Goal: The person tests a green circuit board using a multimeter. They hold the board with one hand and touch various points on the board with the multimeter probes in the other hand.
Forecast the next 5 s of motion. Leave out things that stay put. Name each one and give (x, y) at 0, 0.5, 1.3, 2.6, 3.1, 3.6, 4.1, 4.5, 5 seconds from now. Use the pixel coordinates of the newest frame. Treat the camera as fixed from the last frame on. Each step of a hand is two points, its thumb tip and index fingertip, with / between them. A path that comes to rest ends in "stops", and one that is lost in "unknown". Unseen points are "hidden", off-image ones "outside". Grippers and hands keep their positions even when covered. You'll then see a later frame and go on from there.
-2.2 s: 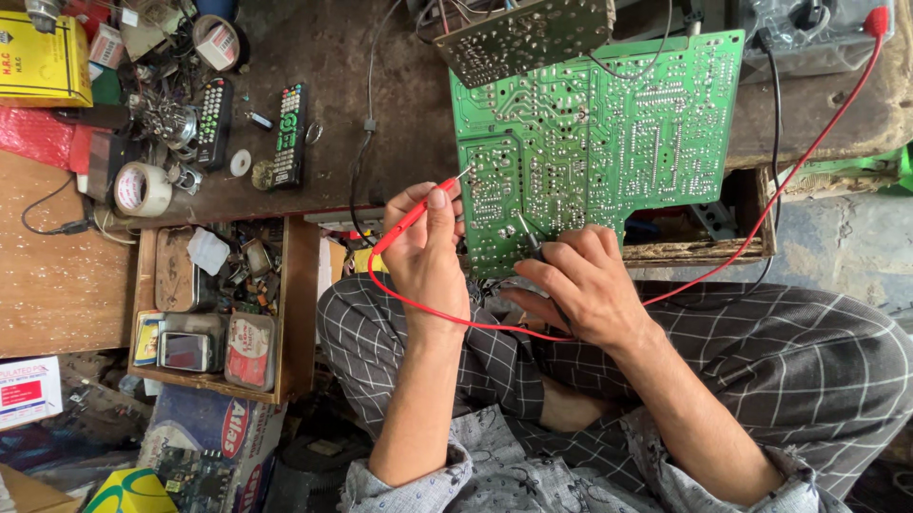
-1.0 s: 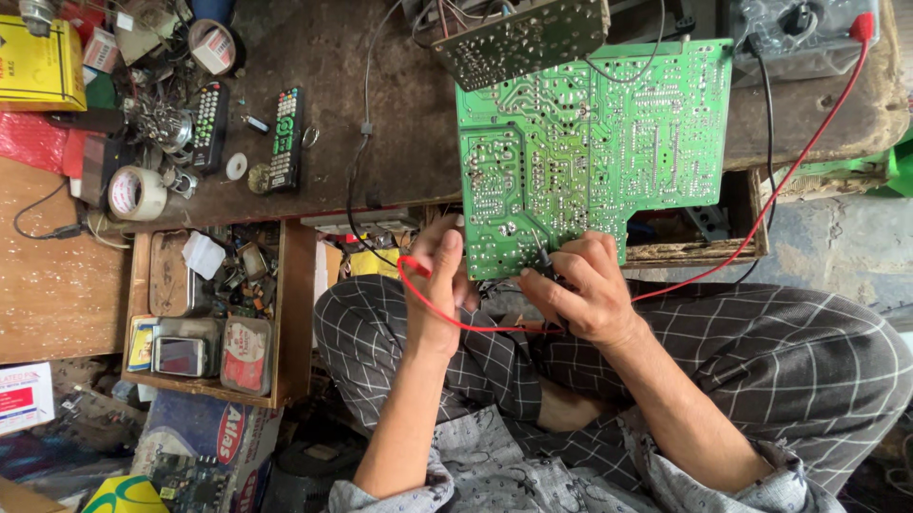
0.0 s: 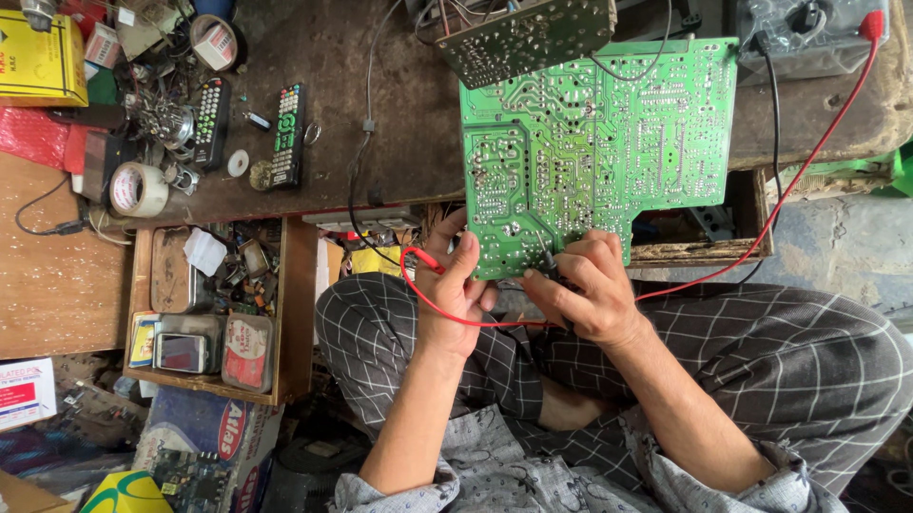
red multimeter probe: (429, 259) (428, 260) (441, 246) (442, 241) (440, 240) (426, 252) (407, 224) (424, 230) (437, 199)
black multimeter probe: (553, 272) (556, 272) (549, 259) (554, 265) (553, 266) (545, 257) (528, 251) stops
left hand: (468, 236)/(473, 214) (468, 237)/(470, 218) (473, 223)/(491, 242) (467, 217)/(491, 240) (467, 216)/(490, 238) (442, 229)/(461, 225) (379, 218)/(407, 211) (448, 218)/(430, 203) (464, 195)/(454, 180)
right hand: (527, 277)/(534, 282) (528, 277)/(535, 280) (527, 263)/(519, 265) (526, 268)/(524, 268) (525, 268)/(524, 269) (526, 276)/(522, 269) (518, 283)/(509, 258) stops

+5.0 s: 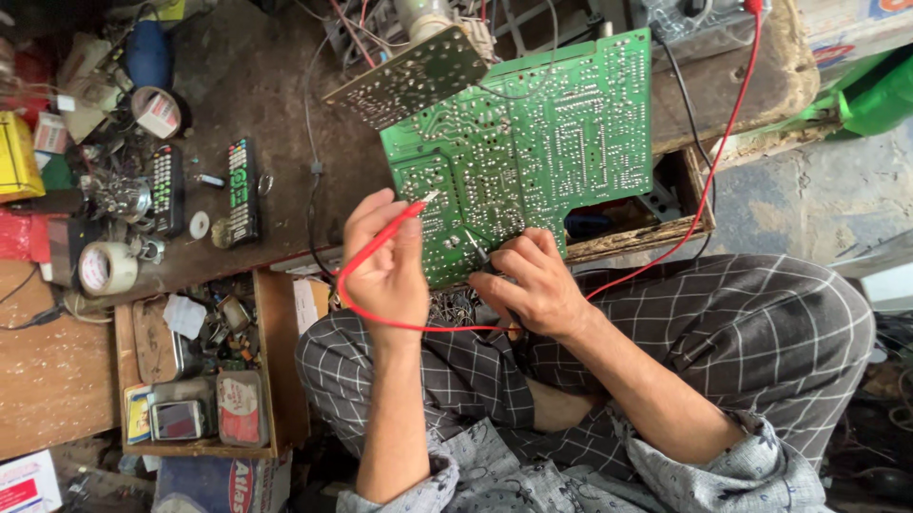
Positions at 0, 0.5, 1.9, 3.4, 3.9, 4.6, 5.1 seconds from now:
red multimeter probe: (388, 231) (421, 215) (439, 232) stops
black multimeter probe: (488, 265) (492, 259) (555, 249) (551, 250) (551, 250) (564, 250) (564, 250)
left hand: (413, 222)/(401, 209) (450, 204)/(437, 193) (472, 223)/(454, 212) (470, 218)/(455, 208) (471, 219)/(455, 208) (472, 220)/(455, 210) (474, 222)/(459, 216)
right hand: (486, 299)/(475, 278) (477, 301)/(475, 276) (530, 230)/(545, 231) (525, 229)/(532, 227) (525, 229)/(532, 231) (534, 230)/(543, 229) (535, 232)/(545, 233)

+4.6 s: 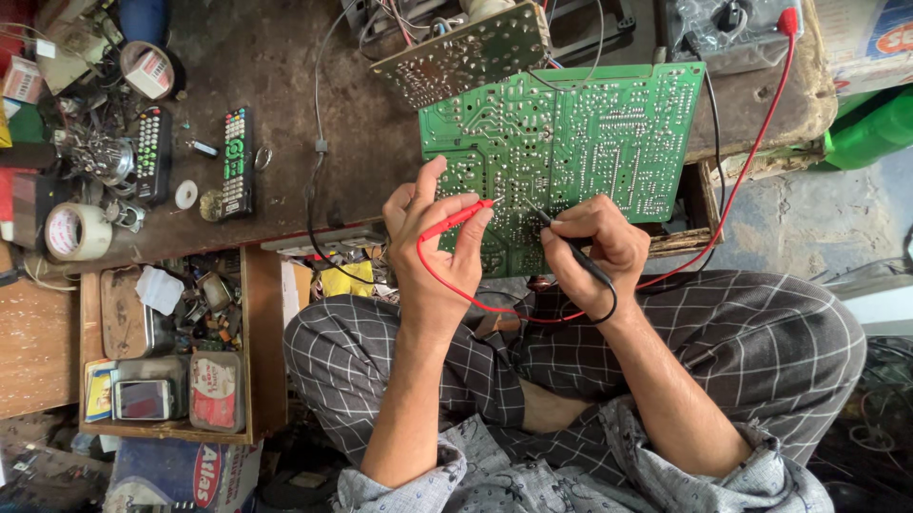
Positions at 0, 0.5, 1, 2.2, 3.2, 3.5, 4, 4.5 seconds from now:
left hand: (489, 215)/(472, 203) (491, 218)/(475, 210) (493, 216)/(477, 209) (490, 212)/(476, 203) (486, 209)/(472, 203) (487, 192)/(473, 186) (493, 198)/(479, 192) (492, 199)/(477, 192)

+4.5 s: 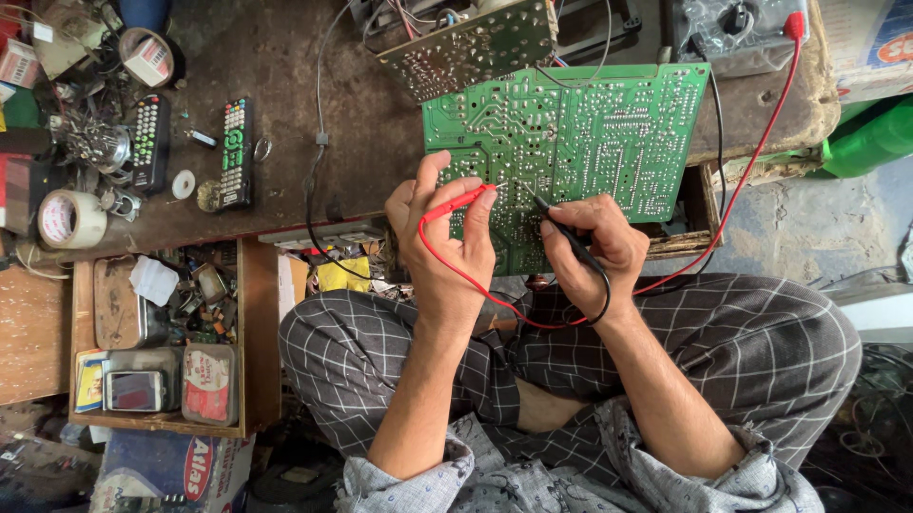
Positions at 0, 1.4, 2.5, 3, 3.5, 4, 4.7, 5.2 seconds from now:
red multimeter probe: (459, 201) (451, 185) (459, 167) (460, 172) (462, 172) (447, 176) (441, 182) (436, 187)
black multimeter probe: (571, 238) (568, 235) (556, 229) stops
left hand: (492, 196)/(477, 189) (487, 173)/(474, 165) (495, 155)/(479, 147) (496, 159)/(478, 149) (497, 161)/(481, 153) (481, 161)/(469, 154) unknown
right hand: (551, 222)/(557, 214) (555, 224)/(562, 213) (539, 217)/(551, 203) (534, 211)/(543, 194) stops

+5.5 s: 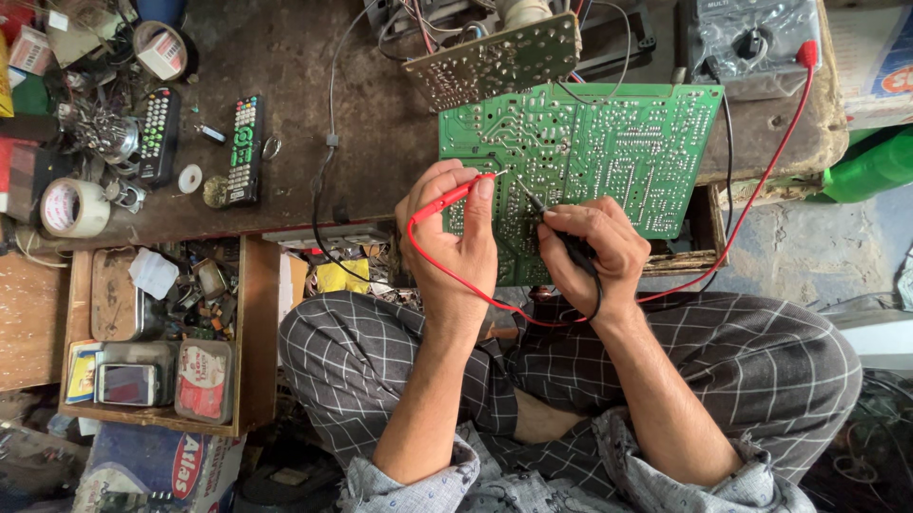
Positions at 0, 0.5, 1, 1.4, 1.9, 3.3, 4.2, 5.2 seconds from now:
red multimeter probe: (448, 198) (447, 198) (448, 199) (446, 198) (448, 198) (446, 204) (441, 205) (422, 210)
black multimeter probe: (566, 239) (638, 240) (676, 246) (567, 247) (565, 249) (570, 244) (620, 253) (795, 219)
left hand: (488, 181)/(475, 177) (487, 183)/(475, 178) (485, 185)/(471, 179) (479, 184)/(467, 180) (482, 184)/(471, 181) (484, 188)/(471, 183) (479, 190)/(468, 183) (459, 196)/(447, 187)
right hand: (548, 223)/(552, 215) (615, 209)/(624, 198) (655, 216)/(674, 207) (552, 233)/(559, 219) (550, 228)/(553, 217) (548, 231)/(551, 220) (609, 223)/(617, 211) (824, 223)/(814, 208)

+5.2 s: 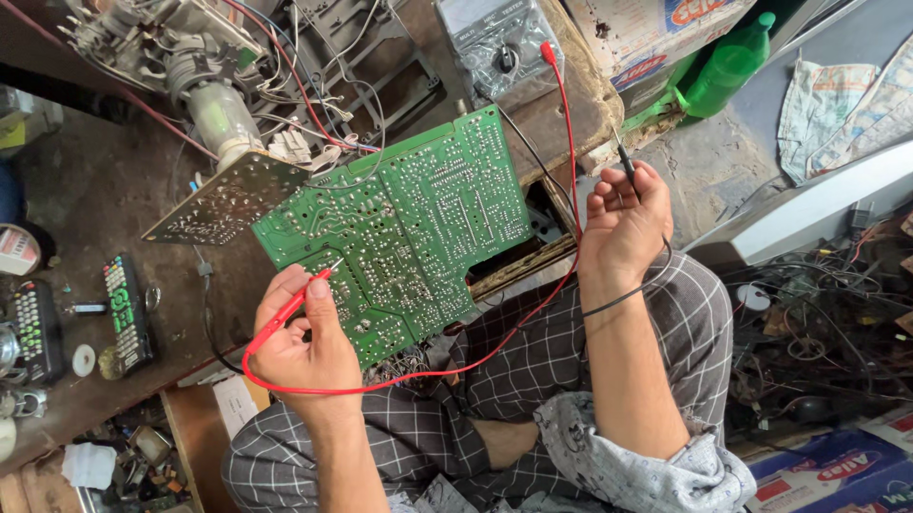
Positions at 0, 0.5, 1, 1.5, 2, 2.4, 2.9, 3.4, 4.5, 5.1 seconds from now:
black multimeter probe: (629, 171) (627, 163) (617, 164) (644, 158) (637, 158) (663, 159) (657, 165) (660, 166) (643, 175) (646, 184)
right hand: (650, 167)/(640, 156) (640, 165)/(640, 156) (633, 174)/(634, 165) (639, 150)/(650, 136) (631, 152)/(631, 135) (648, 143)/(661, 126) (660, 136)/(652, 136) (662, 134)/(647, 141) (636, 155)/(636, 144) (647, 167)/(640, 159)

